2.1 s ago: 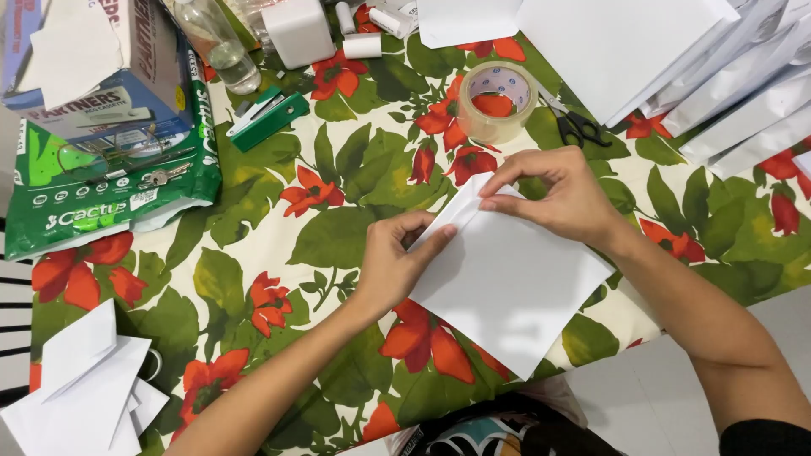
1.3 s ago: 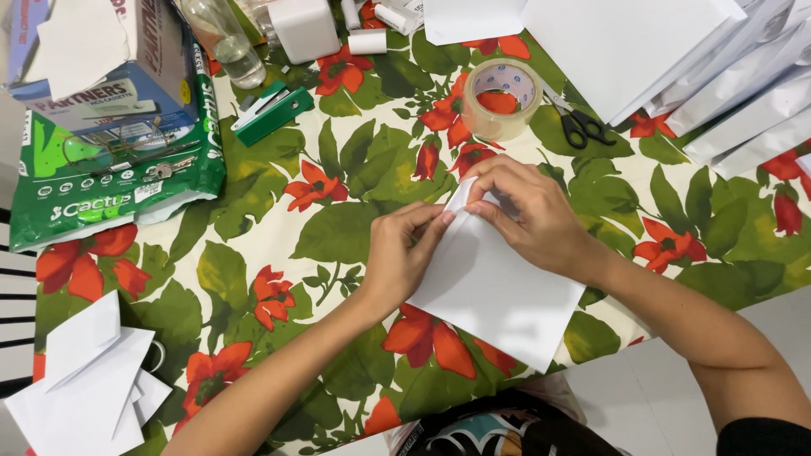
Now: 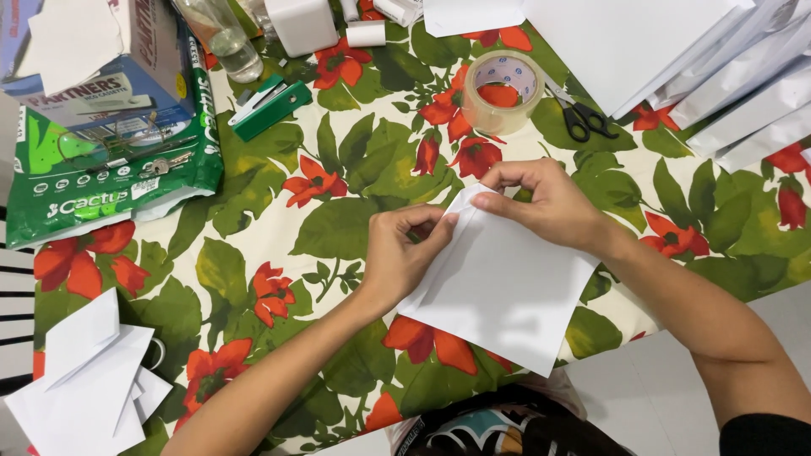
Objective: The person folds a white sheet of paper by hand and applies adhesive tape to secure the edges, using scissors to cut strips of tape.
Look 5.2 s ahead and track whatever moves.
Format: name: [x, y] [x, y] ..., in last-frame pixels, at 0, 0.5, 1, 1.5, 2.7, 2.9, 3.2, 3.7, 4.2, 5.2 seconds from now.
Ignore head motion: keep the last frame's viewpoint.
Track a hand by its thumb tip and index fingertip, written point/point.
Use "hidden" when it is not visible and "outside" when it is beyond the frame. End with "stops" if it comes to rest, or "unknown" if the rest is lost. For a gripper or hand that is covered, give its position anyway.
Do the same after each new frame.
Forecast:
folded white paper sheet: [498, 281] [501, 285] [501, 288] [512, 259] [497, 248] stops
left hand: [453, 216]/[459, 227] [451, 217]/[457, 227] [463, 243]/[463, 247] [464, 238]/[465, 247] [424, 234]/[441, 217] [435, 248]/[440, 218] [441, 254]/[437, 218] [437, 261]/[432, 221] [409, 265]/[417, 227] [452, 82]/[447, 58]
right hand: [475, 202]/[476, 210] [484, 201]/[482, 211] [467, 220]/[478, 219] [490, 183]/[499, 187] [465, 179]/[477, 151] [479, 180]/[469, 180] [484, 216]/[440, 206] [506, 196]/[477, 169] [506, 157]/[513, 132] [502, 131]/[507, 110]

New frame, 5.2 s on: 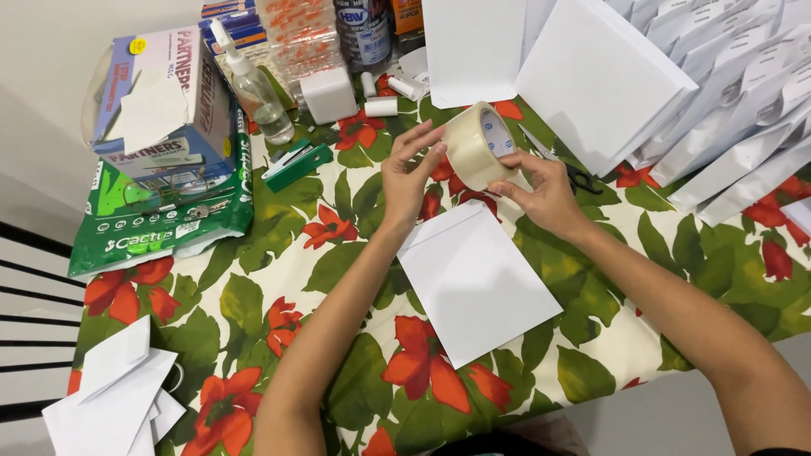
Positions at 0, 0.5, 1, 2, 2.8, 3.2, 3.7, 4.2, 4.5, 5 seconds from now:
roll of clear tape: [480, 146] [480, 157] [482, 171] [481, 170] [485, 172] stops
black-handled scissors: [569, 171] [569, 171] [569, 171] [570, 180] [603, 129] [565, 117] [567, 120] [566, 122] [568, 123] [573, 124]
clear tape strip: hidden hidden hidden hidden hidden hidden hidden [479, 84] [474, 88] [464, 72]
left hand: [443, 147]/[439, 128] [446, 131]/[445, 128] [478, 112]/[473, 113] [459, 123]/[475, 105] [461, 121]/[479, 112] [464, 122]/[481, 116] [465, 121]/[478, 114] [476, 126]/[463, 93] [480, 124]/[462, 99] [476, 122]/[450, 85]
right hand: [489, 187]/[493, 169] [490, 192]/[497, 175] [481, 174]/[487, 167] [590, 204]/[588, 189] [654, 168]/[616, 102] [607, 138]/[569, 97] [607, 136]/[572, 110] [604, 135]/[570, 112] [606, 137]/[574, 111] [609, 155]/[578, 105]

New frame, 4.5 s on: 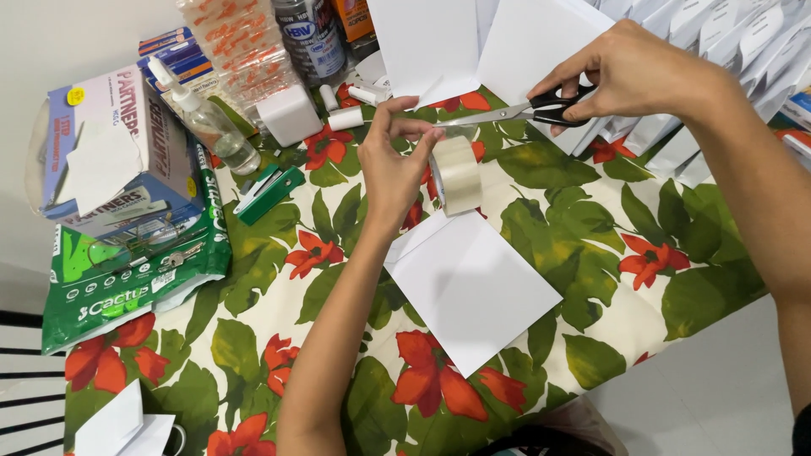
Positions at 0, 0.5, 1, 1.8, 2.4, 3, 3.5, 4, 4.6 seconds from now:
black-handled scissors: [530, 110] [535, 110] [523, 111] [529, 115] [532, 97] [517, 118] [526, 118] [538, 104] [525, 166]
clear tape strip: [428, 91] [415, 77] [421, 78] [389, 55] [393, 58] [394, 56] hidden hidden hidden
clear tape strip: hidden hidden hidden hidden hidden hidden [419, 112] [423, 123] [417, 140]
left hand: [441, 127]/[418, 104] [436, 126]/[402, 93] [438, 124]/[407, 93] [439, 131]/[379, 71] [437, 133]/[388, 74] [438, 135]/[388, 72] [423, 124]/[350, 67] [456, 153]/[381, 85] [450, 169]/[373, 105]
right hand: [569, 119]/[533, 97] [575, 136]/[536, 91] [556, 133]/[522, 96] [562, 125]/[527, 104] [566, 135]/[534, 84] [560, 132]/[521, 102] [564, 127]/[529, 108] [546, 143]/[562, 105] [473, 211]/[465, 175]

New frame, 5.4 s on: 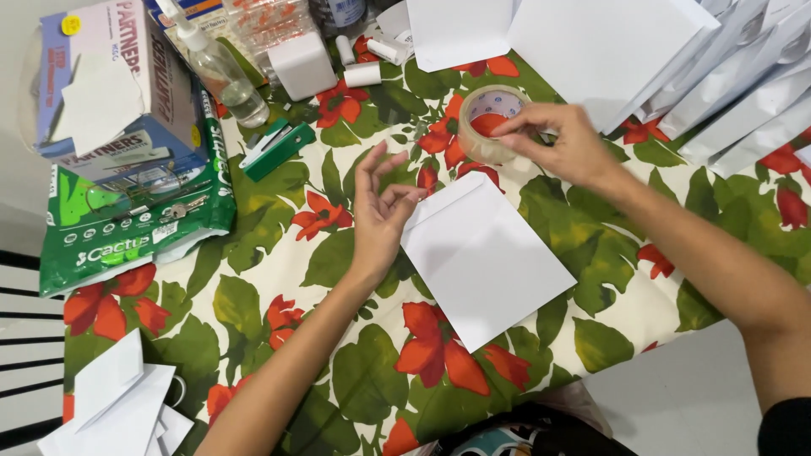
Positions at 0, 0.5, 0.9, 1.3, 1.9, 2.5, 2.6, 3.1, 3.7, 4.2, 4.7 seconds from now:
folded white paper sheet: [484, 260] [484, 260] [481, 258] [503, 267] [501, 267] [499, 266] [497, 266] [504, 264] [500, 265] stops
clear tape strip: hidden hidden hidden hidden hidden hidden hidden hidden hidden [419, 213] [457, 202]
clear tape strip: [437, 185] [438, 195] [436, 205] [427, 243] [421, 251] [427, 244] [427, 244] hidden hidden hidden hidden
left hand: [414, 198]/[382, 143] [410, 209]/[376, 155] [407, 223]/[382, 165] [417, 270]/[396, 202] [422, 278]/[391, 218] [442, 302]/[432, 237] [443, 303]/[432, 239] [443, 303]/[425, 235] [425, 297]/[399, 226] [387, 269]/[376, 219] [460, 298]/[444, 231]
right hand: [500, 142]/[495, 137] [462, 181]/[460, 176] [466, 182]/[466, 179] [445, 209]/[449, 211] [430, 231]/[435, 232] [434, 235]/[434, 234] [441, 236]/[438, 235] [428, 236]/[449, 209] [449, 255]/[440, 213] [435, 207]/[432, 196] [473, 183]/[476, 179]

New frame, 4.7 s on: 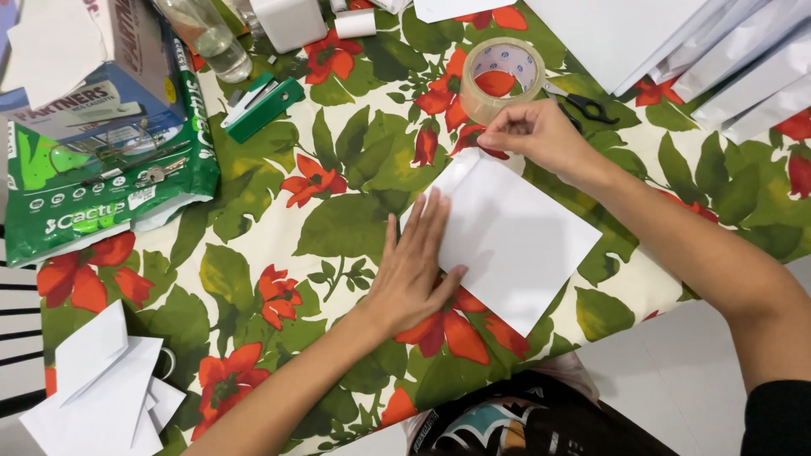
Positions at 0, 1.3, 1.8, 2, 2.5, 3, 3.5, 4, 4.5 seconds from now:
left hand: [463, 269]/[447, 199] [478, 273]/[453, 199] [478, 273]/[453, 199] [480, 269]/[453, 197] [478, 258]/[451, 186] [482, 254]/[454, 181] [491, 253]/[455, 176] [491, 253]/[453, 176] [485, 250]/[451, 178]
right hand: [478, 147]/[481, 143] [469, 172]/[474, 167] [469, 155]/[476, 156] [463, 169]/[471, 165] [462, 172]/[467, 167] [464, 172]/[470, 167] [459, 174]/[477, 166] [469, 152]/[496, 150] [483, 149]/[502, 152]

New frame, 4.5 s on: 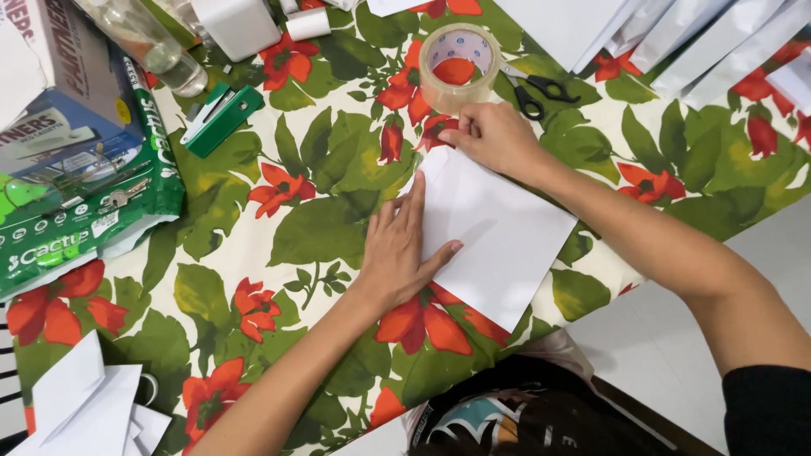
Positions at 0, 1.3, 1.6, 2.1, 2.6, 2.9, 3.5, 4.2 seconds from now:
clear tape strip: hidden [409, 169] [411, 190] [405, 203] [407, 204] [408, 205] [410, 202] hidden
left hand: [457, 242]/[416, 173] [362, 195]/[391, 176] [406, 266]/[394, 222] [430, 275]/[405, 231] [434, 272]/[405, 232] [436, 272]/[406, 238] [443, 281]/[408, 242] [420, 256]/[403, 209]
right hand: [448, 141]/[467, 142] [421, 170]/[425, 165] [430, 167]/[429, 172] [414, 184]/[422, 193] [417, 185]/[424, 191] [420, 191]/[428, 188] [420, 181]/[449, 164] [448, 179]/[446, 148]

